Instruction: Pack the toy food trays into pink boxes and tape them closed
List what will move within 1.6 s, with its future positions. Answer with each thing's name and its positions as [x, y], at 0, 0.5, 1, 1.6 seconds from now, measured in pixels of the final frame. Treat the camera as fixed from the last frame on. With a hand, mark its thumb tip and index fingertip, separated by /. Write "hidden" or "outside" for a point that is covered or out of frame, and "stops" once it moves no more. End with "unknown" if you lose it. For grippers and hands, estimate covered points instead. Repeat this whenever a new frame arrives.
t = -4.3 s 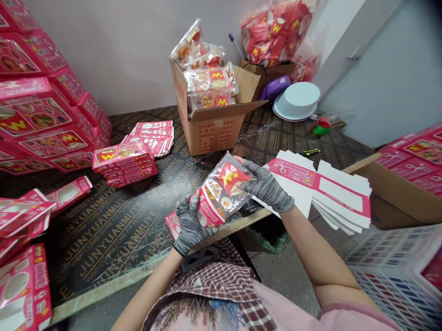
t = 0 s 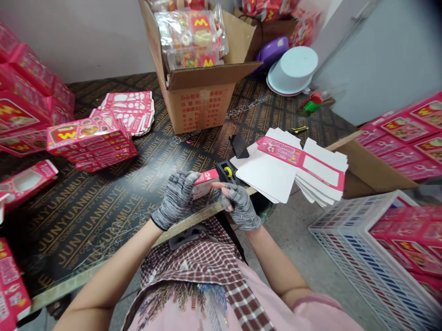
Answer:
slim pink toy box: [203, 183] [207, 179] [200, 173] [208, 179]
left hand: [194, 187]/[200, 176] [205, 183]/[202, 180] [177, 184]/[148, 155] [196, 182]/[205, 173]
right hand: [223, 188]/[212, 187] [208, 184]/[210, 197] [217, 181]/[213, 179] [238, 185]/[240, 184]

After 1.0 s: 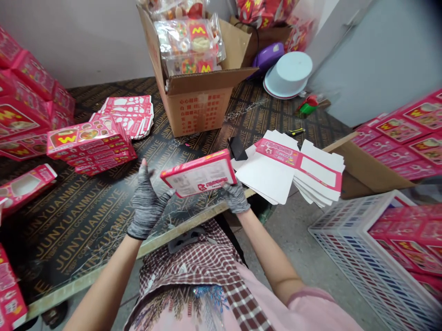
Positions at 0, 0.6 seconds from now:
slim pink toy box: [199, 175] [207, 181]
left hand: [177, 186]/[148, 158] [195, 183]/[204, 175]
right hand: [216, 182]/[212, 180] [237, 186]/[239, 185]

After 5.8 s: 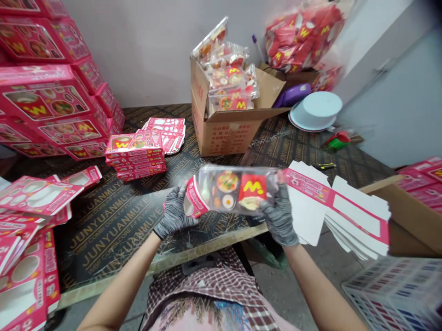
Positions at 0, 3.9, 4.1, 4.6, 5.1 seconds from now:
slim pink toy box: [193, 198] [219, 225] [219, 224] [226, 199] [220, 203]
left hand: [199, 220]/[187, 184] [215, 209]/[215, 208] [213, 217]/[213, 218] [223, 196]/[227, 187] [218, 215]/[228, 213]

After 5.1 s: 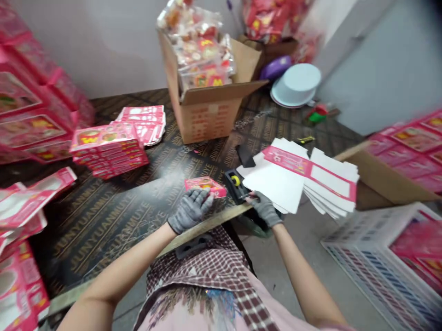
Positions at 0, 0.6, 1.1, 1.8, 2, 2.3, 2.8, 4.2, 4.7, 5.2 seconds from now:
slim pink toy box: [205, 188] [221, 192] [217, 188] [210, 185] [215, 186] [215, 185] [216, 185] [187, 189] [174, 192] [193, 197]
left hand: [204, 200]/[213, 197] [217, 194]/[218, 189] [211, 191]/[213, 185] [206, 191]/[212, 182] [203, 187]/[210, 178] [207, 191]/[214, 182] [205, 185]/[210, 176] [209, 212]/[212, 195] [188, 193]/[196, 183] [181, 195]/[184, 191]
right hand: [248, 197]/[252, 197] [246, 196]/[249, 198] [251, 208]/[252, 208] [239, 192]/[231, 190] [227, 187]/[216, 189] [225, 184]/[222, 192] [250, 187]/[248, 189] [259, 204]/[256, 205] [236, 192]/[233, 192] [209, 199]/[198, 195]

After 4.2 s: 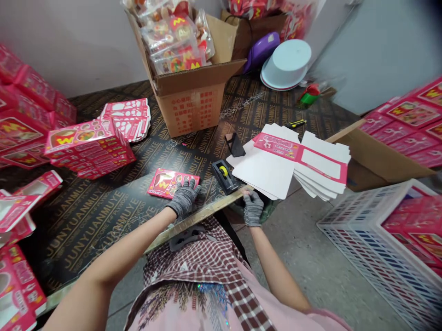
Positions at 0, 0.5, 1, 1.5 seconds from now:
slim pink toy box: [173, 184] [154, 188] [173, 192] [175, 191]
left hand: [197, 204]/[199, 188] [169, 188]/[178, 177] [160, 190]/[163, 186] [167, 192]/[172, 186]
right hand: [245, 192]/[243, 194] [217, 182]/[216, 183] [184, 192]/[176, 189] [184, 188]/[185, 191]

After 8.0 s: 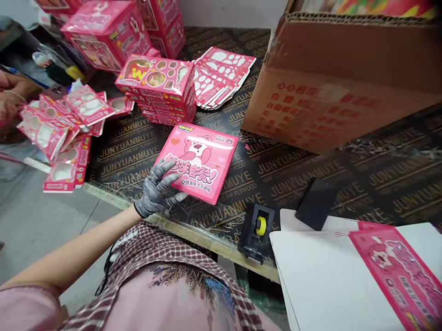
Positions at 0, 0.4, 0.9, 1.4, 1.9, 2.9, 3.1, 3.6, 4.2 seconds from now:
large pink display box: [197, 161] [192, 163] [187, 168] [187, 166] [186, 164] [188, 165] [189, 165] [190, 165] [184, 171]
yellow and black utility knife: hidden outside [247, 250] [223, 207] [224, 203] [205, 201] [204, 198] [197, 206] [182, 191]
left hand: [183, 196]/[181, 179] [183, 202]/[186, 191] [187, 198]/[186, 186] [182, 198]/[189, 190] [183, 200]/[190, 192] [189, 201]/[192, 193] [190, 200]/[193, 194] [189, 198]/[192, 198] [155, 182]/[160, 175]

